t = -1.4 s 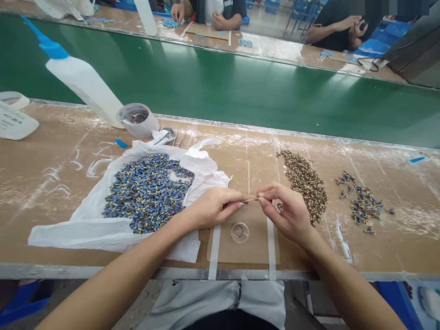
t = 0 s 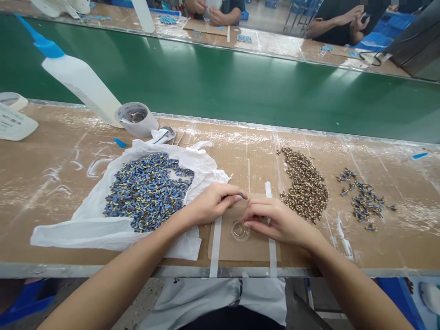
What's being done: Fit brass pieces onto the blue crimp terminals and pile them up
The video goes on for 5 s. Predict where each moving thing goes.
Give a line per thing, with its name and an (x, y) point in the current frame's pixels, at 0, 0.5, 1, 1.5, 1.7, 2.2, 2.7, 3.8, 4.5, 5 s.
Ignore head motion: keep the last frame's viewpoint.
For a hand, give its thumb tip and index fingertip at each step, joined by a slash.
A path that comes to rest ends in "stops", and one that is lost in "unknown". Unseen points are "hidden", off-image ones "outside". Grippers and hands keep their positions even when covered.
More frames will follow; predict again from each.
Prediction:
small brass piece: hidden hidden (271, 188) (255, 189) (252, 187) (246, 191) (245, 192) (242, 198) (246, 196) (245, 195)
left hand: (239, 198)/(248, 200) (240, 194)/(245, 200) (240, 193)/(244, 200) (241, 196)/(235, 206) (241, 197)/(233, 207) (241, 198)/(237, 206) (240, 200)/(237, 208) (235, 208)/(235, 212) (243, 203)/(239, 210) (242, 203)/(239, 211)
right hand: (246, 226)/(244, 226) (289, 189)/(288, 191) (276, 190)/(274, 192) (258, 191)/(254, 189) (254, 190)/(253, 188) (248, 194)/(248, 192) (248, 197)/(247, 196) (244, 203)/(247, 207) (248, 196)/(247, 204) (246, 196)/(249, 210)

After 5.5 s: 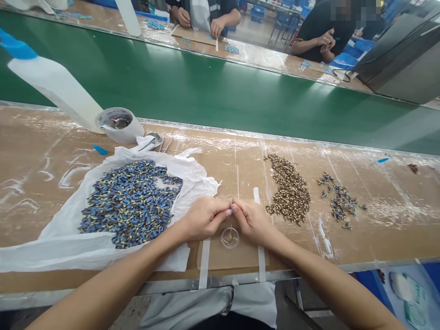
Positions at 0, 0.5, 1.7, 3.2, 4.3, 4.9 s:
left hand: (230, 212)/(223, 223) (231, 208)/(228, 218) (234, 207)/(226, 218) (233, 213)/(224, 225) (234, 215)/(234, 216) (171, 174)/(163, 171)
right hand: (232, 207)/(238, 218) (236, 200)/(239, 217) (234, 201)/(241, 213) (235, 208)/(242, 219) (234, 209)/(238, 211) (324, 192)/(325, 197)

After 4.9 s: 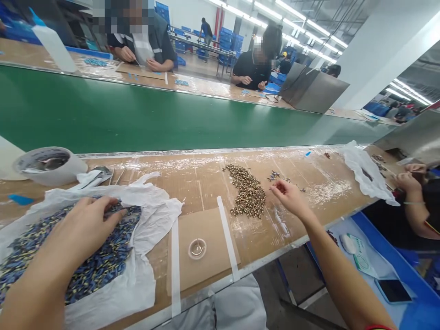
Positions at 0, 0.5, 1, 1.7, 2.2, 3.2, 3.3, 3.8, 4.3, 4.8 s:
blue crimp terminal: hidden (124, 213) (124, 199) (183, 216) (186, 215) (189, 217) (189, 217) (191, 220) (196, 221) (196, 221)
small brass piece: hidden hidden hidden hidden hidden (224, 183) (223, 186) (215, 198) (205, 211) (206, 208)
left hand: (127, 209)/(116, 208) (125, 212)/(119, 213) (130, 201)/(128, 202) (183, 218)/(189, 214) (185, 218)/(191, 216) (191, 215)/(192, 217) (191, 215)/(192, 217) (193, 219)/(195, 220) (197, 224)/(201, 220) (197, 223)/(200, 221)
right hand: (270, 188)/(273, 192) (271, 173)/(273, 173) (231, 175)/(227, 172) (228, 178)/(229, 181) (232, 177)/(231, 180) (227, 183)/(225, 186) (227, 185)/(224, 188) (220, 198)/(217, 198) (208, 213)/(208, 212) (208, 210)/(209, 209)

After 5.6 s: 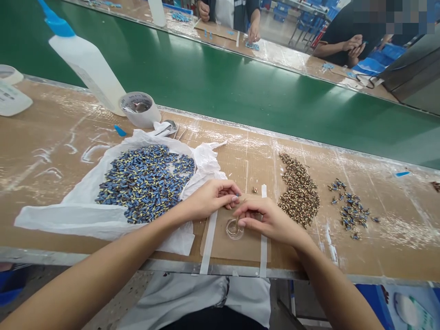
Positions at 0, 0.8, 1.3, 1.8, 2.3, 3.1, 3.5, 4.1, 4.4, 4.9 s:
thin wooden toothpick: (236, 224) (237, 224) (250, 197) (249, 193) (247, 193) (246, 194) (247, 194) (240, 225) (234, 224) (234, 224)
right hand: (239, 224)/(236, 220) (239, 225)/(240, 225) (260, 193)/(260, 192) (258, 192)/(257, 190) (254, 194)/(253, 192) (253, 197)/(252, 196) (254, 197)/(252, 196) (246, 227)/(243, 229) (255, 198)/(248, 195) (254, 192)/(254, 193)

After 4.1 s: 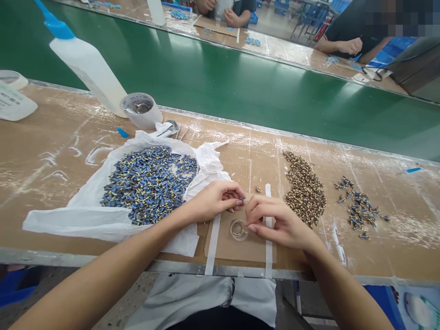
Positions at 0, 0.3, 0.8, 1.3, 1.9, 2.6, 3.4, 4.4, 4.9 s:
small brass piece: (258, 189) (257, 189) (256, 189) (248, 192) (248, 193) (247, 193) (245, 190) (248, 195) (246, 199)
left hand: (243, 204)/(247, 204) (242, 203)/(246, 203) (244, 202)/(246, 201) (243, 198)/(247, 198) (242, 198)/(242, 201) (240, 198)/(238, 205) (241, 197)/(245, 196) (243, 201)/(234, 212) (243, 206)/(233, 215)
right hand: (250, 228)/(248, 230) (259, 198)/(252, 195) (258, 191)/(258, 193) (252, 192)/(249, 191) (249, 197)/(248, 197) (246, 196)/(249, 200) (247, 192)/(247, 195) (250, 198)/(248, 210) (249, 201)/(255, 214)

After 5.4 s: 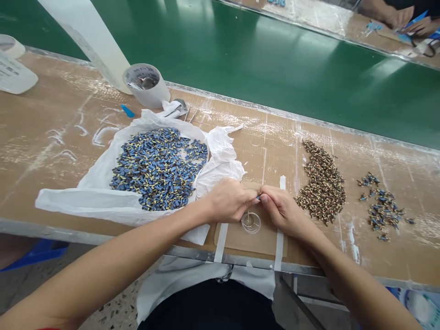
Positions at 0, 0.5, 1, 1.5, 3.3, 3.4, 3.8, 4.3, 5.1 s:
blue crimp terminal: hidden hidden hidden hidden hidden hidden hidden (187, 145) (237, 162)
left hand: (255, 201)/(245, 206) (256, 198)/(248, 204) (255, 197)/(248, 203) (254, 199)/(247, 204) (189, 157)/(188, 154) (189, 160)/(188, 157) (185, 165)/(187, 163) (186, 147)/(186, 149) (235, 165)/(240, 166)
right hand: (260, 197)/(266, 209) (267, 190)/(267, 206) (264, 192)/(265, 205) (259, 196)/(263, 207) unknown

